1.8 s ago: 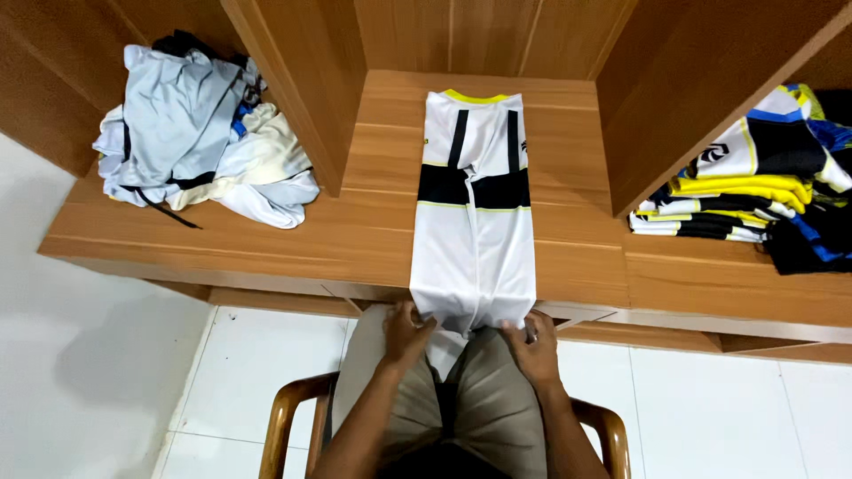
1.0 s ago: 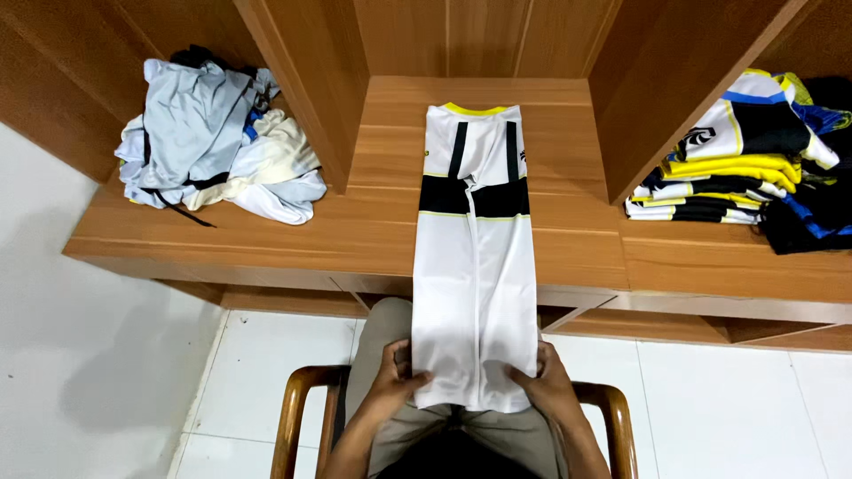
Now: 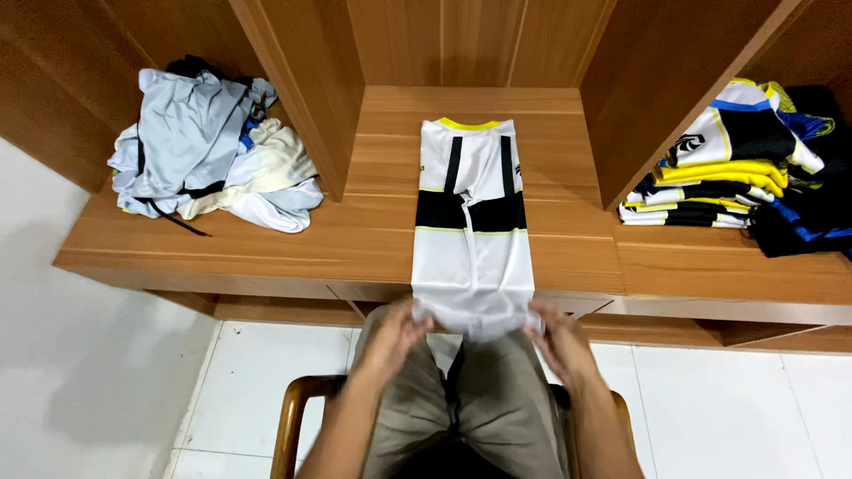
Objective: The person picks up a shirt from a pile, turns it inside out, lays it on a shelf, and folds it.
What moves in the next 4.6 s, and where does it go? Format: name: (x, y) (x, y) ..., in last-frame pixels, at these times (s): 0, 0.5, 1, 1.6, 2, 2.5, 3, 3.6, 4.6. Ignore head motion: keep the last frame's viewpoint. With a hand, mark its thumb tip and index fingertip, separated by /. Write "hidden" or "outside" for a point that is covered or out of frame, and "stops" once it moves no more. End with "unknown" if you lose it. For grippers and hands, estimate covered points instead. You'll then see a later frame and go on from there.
white and black jersey with yellow collar: (471, 233) (470, 223) (472, 217) (470, 221) (473, 232) (479, 259) (476, 221) stops
left hand: (415, 302)/(415, 302) (421, 254)/(415, 251) (414, 245)/(408, 246) (419, 308)/(414, 299) (421, 321)/(419, 321) (429, 357)/(428, 331) (417, 237)/(421, 231) (430, 222)/(419, 217) (422, 212)/(409, 199)
right hand: (537, 318)/(529, 308) (526, 262)/(529, 260) (537, 251)/(541, 256) (520, 306)/(526, 306) (530, 324)/(535, 324) (539, 363)/(532, 341) (539, 254)/(535, 241) (526, 227)/(530, 225) (524, 226)/(536, 215)

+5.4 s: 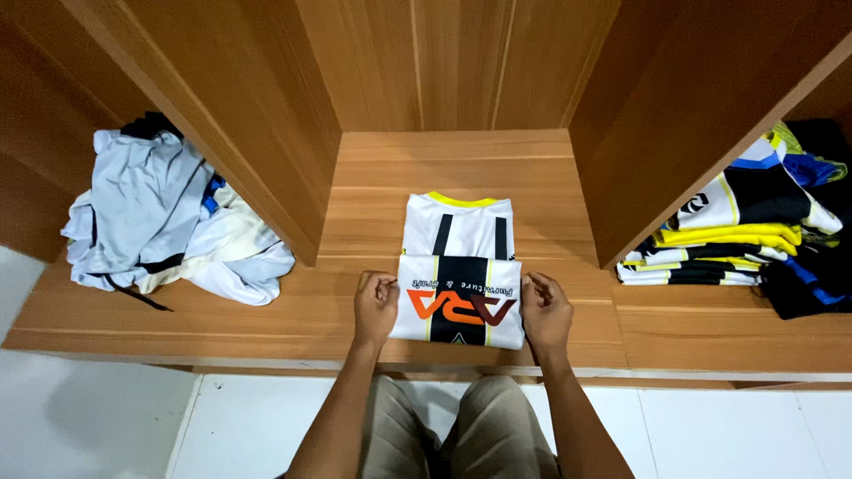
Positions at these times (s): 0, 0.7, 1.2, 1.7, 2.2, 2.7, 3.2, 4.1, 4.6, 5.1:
white and black jersey with yellow collar: (458, 271) (461, 272) (456, 307) (456, 336) (449, 323) (450, 329) (450, 362) (479, 311) (478, 317) (481, 306)
left hand: (395, 286)/(396, 279) (443, 366)/(432, 322) (398, 385)/(413, 367) (396, 323)/(396, 318) (396, 299)/(389, 301) (375, 350)/(372, 349) (404, 376)/(407, 363) (486, 327)/(482, 306) (428, 287)/(426, 286) (431, 296)/(414, 288)
right hand: (526, 278)/(531, 272) (472, 369)/(473, 319) (525, 385)/(497, 354) (517, 306)/(519, 303) (500, 280)/(518, 271) (424, 324)/(441, 285) (429, 367)/(443, 324) (554, 328)/(548, 308) (532, 313)/(539, 311) (538, 304)/(552, 304)

